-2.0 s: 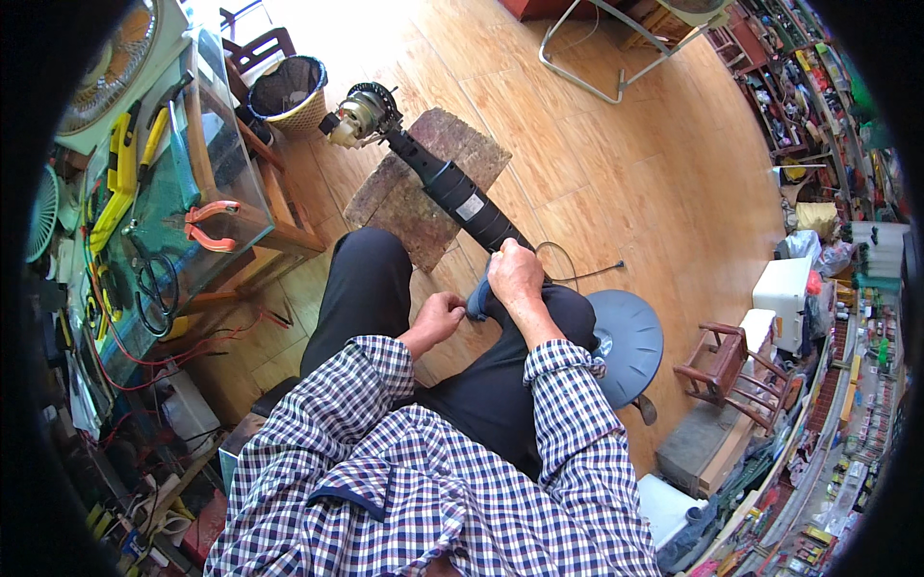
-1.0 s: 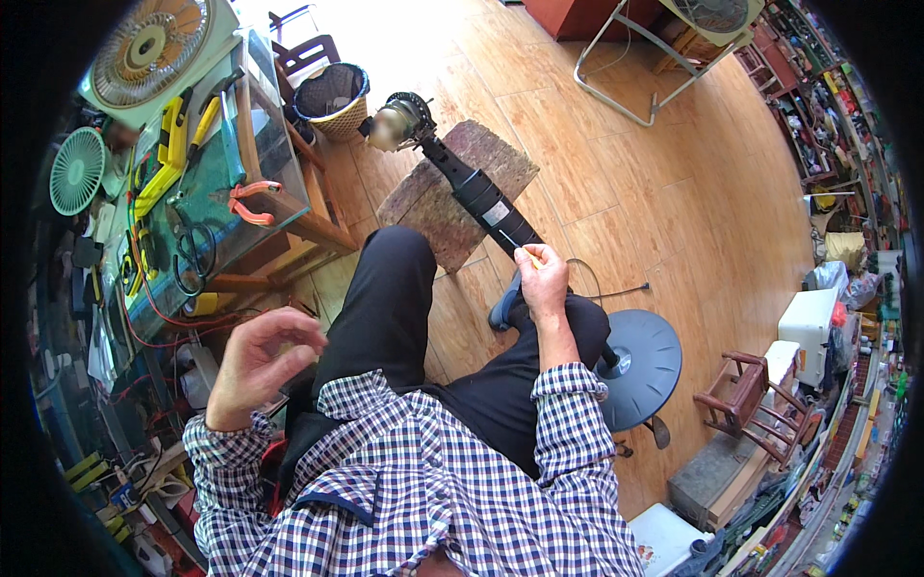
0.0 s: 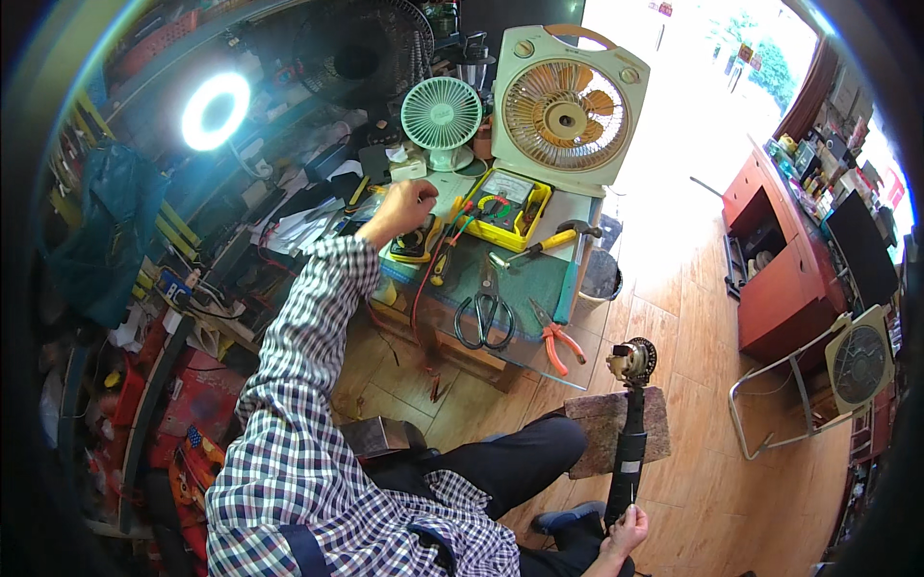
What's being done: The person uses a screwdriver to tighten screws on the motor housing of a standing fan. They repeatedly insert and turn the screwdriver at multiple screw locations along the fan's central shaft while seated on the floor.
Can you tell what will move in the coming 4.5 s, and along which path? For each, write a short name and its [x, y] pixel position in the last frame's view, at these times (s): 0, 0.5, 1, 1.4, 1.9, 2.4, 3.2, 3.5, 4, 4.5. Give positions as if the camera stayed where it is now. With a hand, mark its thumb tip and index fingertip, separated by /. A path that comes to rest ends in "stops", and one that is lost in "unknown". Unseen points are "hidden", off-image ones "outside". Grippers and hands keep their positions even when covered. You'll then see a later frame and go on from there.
yellow-handled screwdriver: [632, 508] [635, 509] [599, 497] [605, 497] [595, 500] [588, 499] [586, 501] [589, 501] [598, 510] [593, 512]
left hand: [432, 200]/[434, 192] [420, 182]/[411, 172] [405, 126]/[401, 126] [510, 292]/[519, 293] [577, 451]/[580, 458] [569, 443]/[575, 448] [567, 450]/[570, 453] [577, 454]/[575, 460] [603, 465]/[603, 469] [591, 470]/[595, 473]
right hand: [635, 506]/[632, 508] [631, 513]/[629, 515] [598, 492]/[598, 492] [605, 493]/[603, 490] [595, 499]/[597, 495] [586, 499]/[591, 494] [583, 503]/[588, 497] [587, 501]/[592, 496] [601, 503]/[596, 505] [592, 510]/[598, 507]

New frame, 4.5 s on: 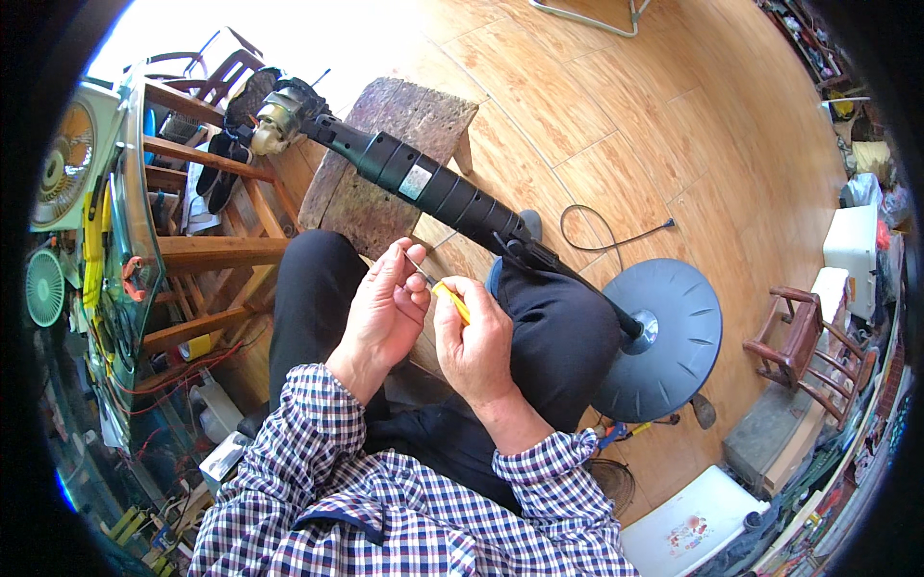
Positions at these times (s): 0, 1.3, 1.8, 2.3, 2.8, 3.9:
yellow-handled screwdriver: [449, 296] [540, 265] [534, 258] [526, 249] [532, 247] [538, 228]
left hand: [391, 251]/[404, 243] [524, 239]/[537, 239] [517, 249]/[526, 244] [505, 257]/[517, 251] [480, 263]/[486, 255] [355, 135]/[362, 137]
right hand: [440, 297]/[450, 282] [535, 265]/[540, 254] [530, 258]/[535, 249] [520, 261]/[527, 248] [527, 248]/[538, 248] [538, 233]/[562, 234]

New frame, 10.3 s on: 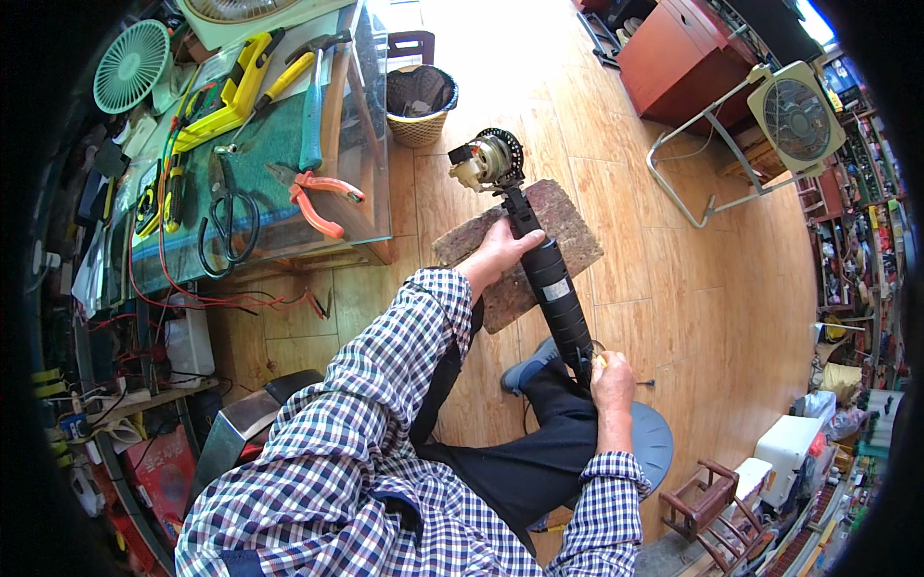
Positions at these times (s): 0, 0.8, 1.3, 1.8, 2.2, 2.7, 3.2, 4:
yellow-handled screwdriver: [602, 358] [602, 358] [601, 356] [594, 379] [580, 383] [578, 375] stops
left hand: [544, 233]/[532, 221] [541, 228]/[532, 223] [535, 224]/[528, 221] stops
right hand: [599, 360]/[604, 361] [603, 357]/[603, 356] [600, 355]/[601, 353] [591, 375]/[594, 371] [576, 379]/[580, 373] [575, 372]/[579, 366] [568, 373]/[575, 368] [573, 365]/[583, 366]

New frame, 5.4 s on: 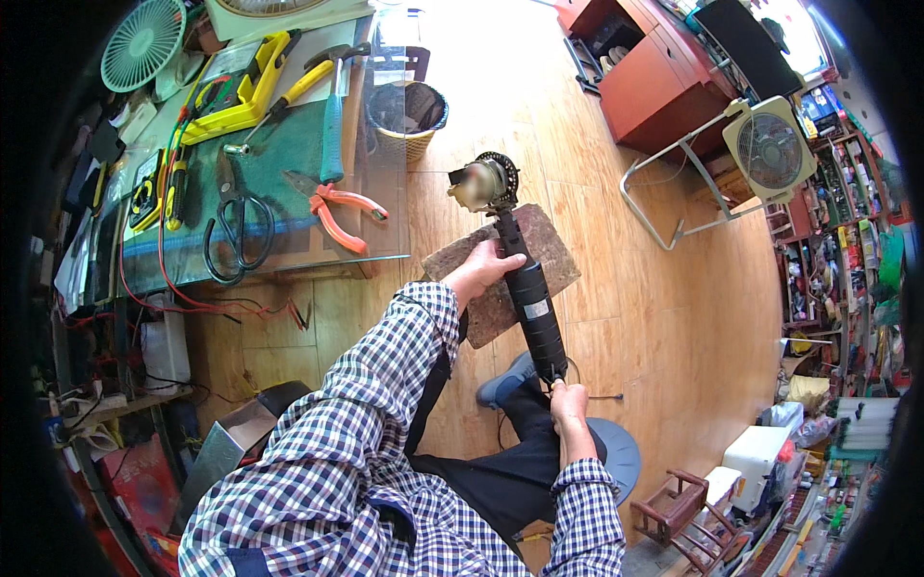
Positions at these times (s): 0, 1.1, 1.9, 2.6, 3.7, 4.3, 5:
right hand: [553, 381]/[555, 394] [552, 384]/[557, 392] [552, 386]/[552, 395] [549, 381]/[556, 388] [545, 388]/[547, 386] [540, 387]/[540, 386] [536, 389]/[539, 390]

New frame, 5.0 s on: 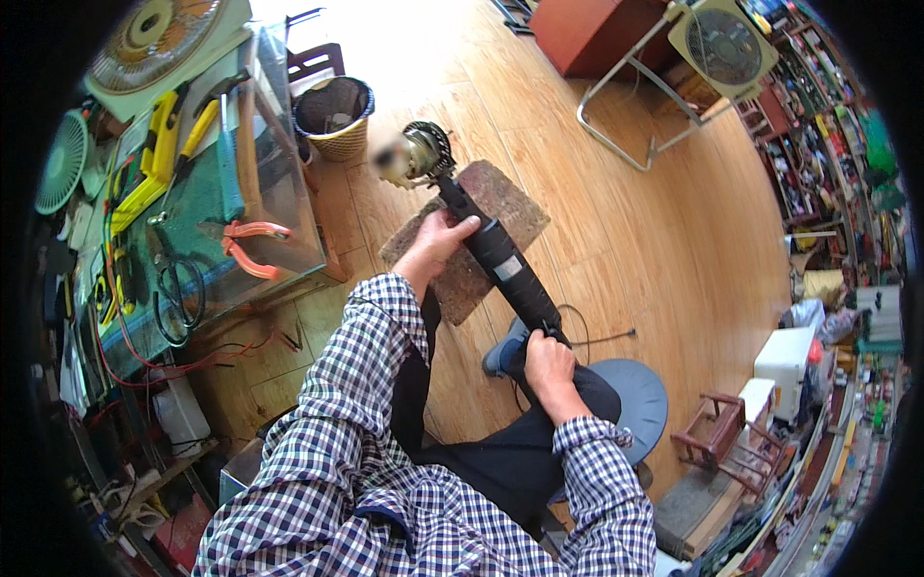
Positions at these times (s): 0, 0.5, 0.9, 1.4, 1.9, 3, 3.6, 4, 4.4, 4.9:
yellow-handled screwdriver: [540, 338] [550, 340] [551, 337] [545, 338] hidden hidden hidden [550, 323] [493, 326] [459, 314]
left hand: [478, 219]/[473, 214] [485, 220]/[478, 213] [486, 220]/[478, 214] [484, 220]/[477, 214] [483, 220]/[478, 215] [464, 212]/[462, 210] [450, 208]/[448, 203] [453, 206]/[451, 201] [456, 276]/[460, 275] [451, 296]/[471, 305]
right hand: [536, 347]/[540, 348] [548, 344]/[548, 344] [550, 340]/[554, 341] [547, 345]/[550, 343] [545, 344]/[549, 342] [528, 341]/[531, 340] [528, 339]/[528, 333] [549, 326]/[550, 329] [491, 331]/[496, 317] [468, 331]/[473, 320]

